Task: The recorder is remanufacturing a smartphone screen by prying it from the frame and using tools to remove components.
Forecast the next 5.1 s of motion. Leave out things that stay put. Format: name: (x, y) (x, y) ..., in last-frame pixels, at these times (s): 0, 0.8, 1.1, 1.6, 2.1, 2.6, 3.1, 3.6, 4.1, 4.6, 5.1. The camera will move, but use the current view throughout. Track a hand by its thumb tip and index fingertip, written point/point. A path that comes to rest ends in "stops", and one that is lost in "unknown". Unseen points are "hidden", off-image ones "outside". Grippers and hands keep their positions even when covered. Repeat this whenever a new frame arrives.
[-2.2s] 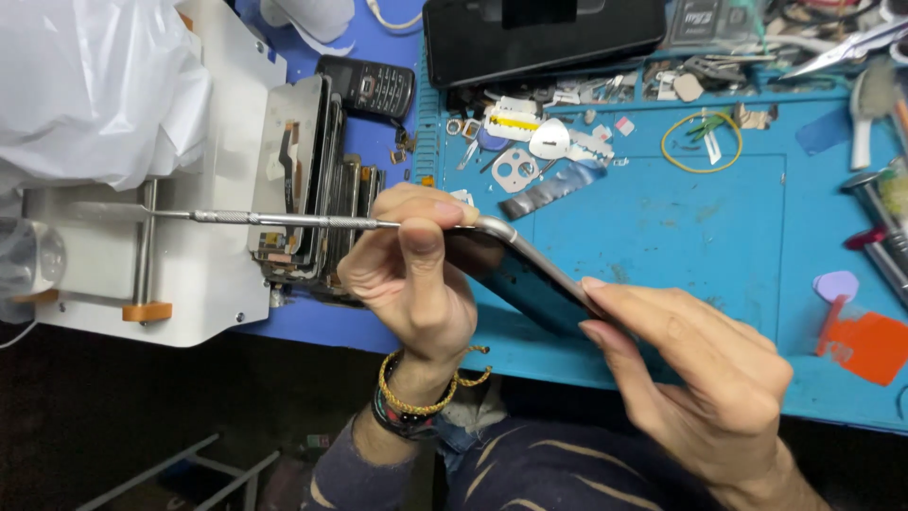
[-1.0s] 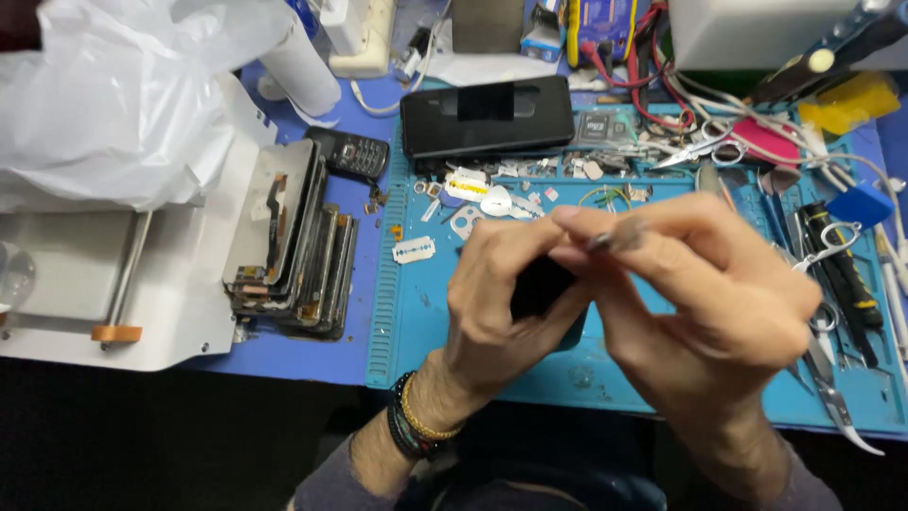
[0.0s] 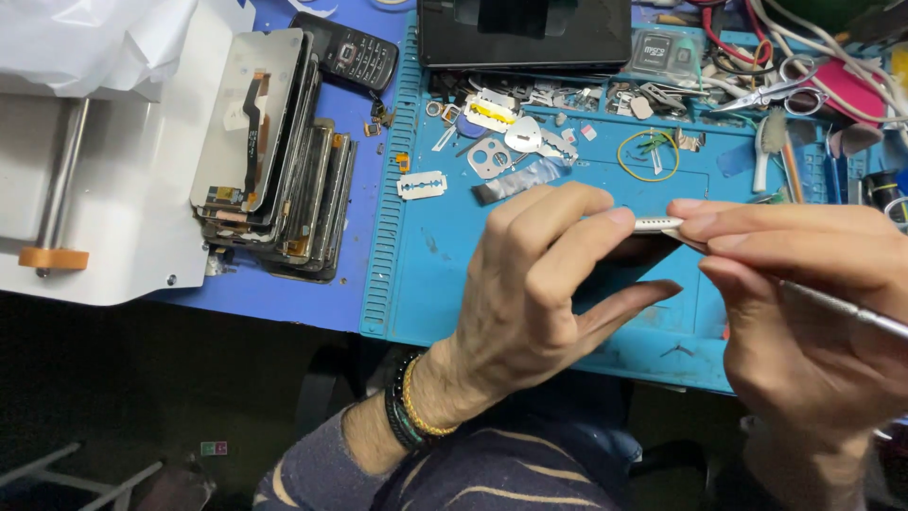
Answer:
silver-edged smartphone with black screen: (624, 253) (618, 258) (618, 253) (642, 244) (673, 228) (675, 235) (671, 234) (666, 264) (560, 235) (562, 236) (573, 242)
metal pry tool: (823, 299) (803, 368) (803, 376) (831, 355) (843, 355) (888, 309) (879, 329) outside (847, 278) (779, 308) (767, 320)
left hand: (657, 284)/(613, 220) (651, 258)/(649, 245) (647, 256)/(674, 247) (693, 244)/(678, 222) (692, 236)/(695, 188) (691, 237)/(700, 188) (687, 242)/(695, 188) (688, 249)/(677, 203) (605, 213)/(526, 164) (613, 223)/(531, 186) (626, 235)/(549, 200)
right hand: (709, 234)/(739, 245) (715, 278)/(719, 269) (717, 273)/(746, 280) (742, 254)/(753, 276) (714, 235)/(755, 243) (730, 235)/(772, 231) (720, 238)/(744, 229) (777, 232)/(808, 240) (756, 221)/(804, 227) (670, 235)/(702, 237) (677, 247)/(720, 236)

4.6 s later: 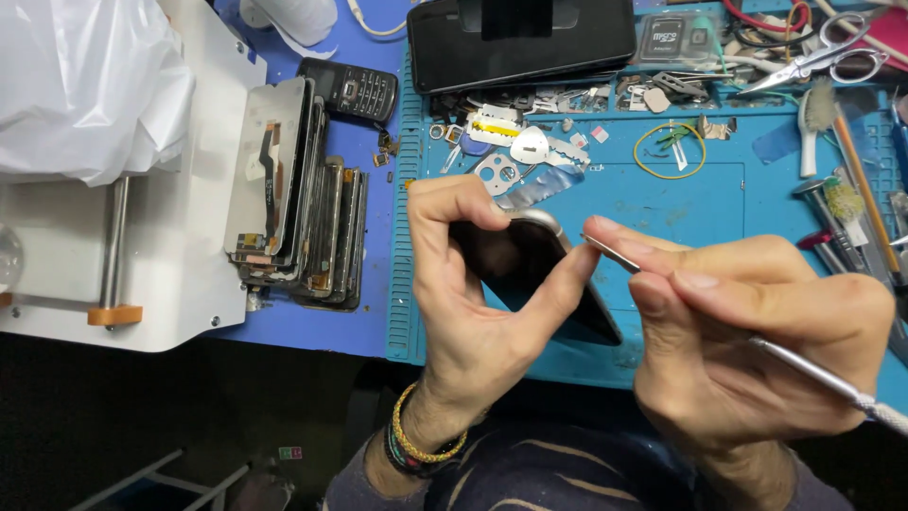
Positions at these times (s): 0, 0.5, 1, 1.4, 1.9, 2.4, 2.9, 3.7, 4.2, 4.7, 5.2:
silver-edged smartphone with black screen: (533, 273) (544, 278) (564, 288) (584, 295) (601, 304) (600, 296) (607, 304) (621, 308) (623, 307) (517, 288) (490, 286)
metal pry tool: (766, 345) (747, 361) (742, 393) (758, 395) (790, 408) (793, 394) (817, 333) (794, 413) (852, 385) (828, 344) (724, 345)
left hand: (588, 254)/(496, 225) (603, 266)/(513, 240) (620, 273)/(548, 257) (637, 273)/(585, 255) (650, 275)/(608, 264) (646, 269)/(609, 259) (644, 277)/(611, 270) (674, 294)/(623, 268) (666, 286)/(623, 271) (573, 269)/(477, 241) (536, 261)/(441, 227)
right hand: (647, 265)/(682, 267) (654, 279)/(693, 270) (656, 314)/(678, 316) (689, 319)/(704, 312) (715, 312)/(726, 275) (721, 295)/(713, 293) (731, 268)/(711, 258) (694, 309)/(742, 318) (726, 307)/(785, 302) (701, 266)/(775, 278) (661, 301)/(699, 314)

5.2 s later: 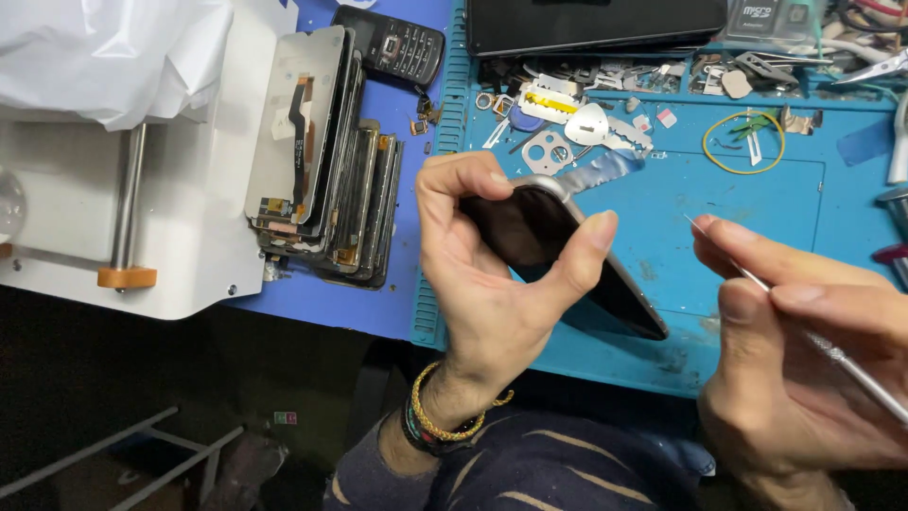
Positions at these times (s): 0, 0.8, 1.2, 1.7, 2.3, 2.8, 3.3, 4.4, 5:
silver-edged smartphone with black screen: (553, 251) (564, 246) (576, 250) (579, 255) (584, 254) (593, 260) (596, 262) (641, 236) (657, 230)
metal pry tool: (812, 336) (760, 362) (743, 394) (754, 388) (762, 382) (793, 379) (810, 348) (839, 285) (841, 349)
left hand: (608, 228)/(505, 183) (644, 254)/(531, 204) (659, 258)/(551, 219) (659, 257)/(554, 226) (661, 255)/(568, 230) (661, 261)/(572, 232) (665, 266)/(577, 225) (690, 274)/(638, 128) (685, 267)/(660, 156)
right hand: (741, 284)/(784, 301) (667, 274)/(704, 277) (694, 303)/(711, 295) (716, 349)/(684, 279) (698, 330)/(718, 281) (746, 267)/(753, 249) (697, 278)/(680, 226) (723, 202)/(805, 212) (736, 251)/(809, 271)

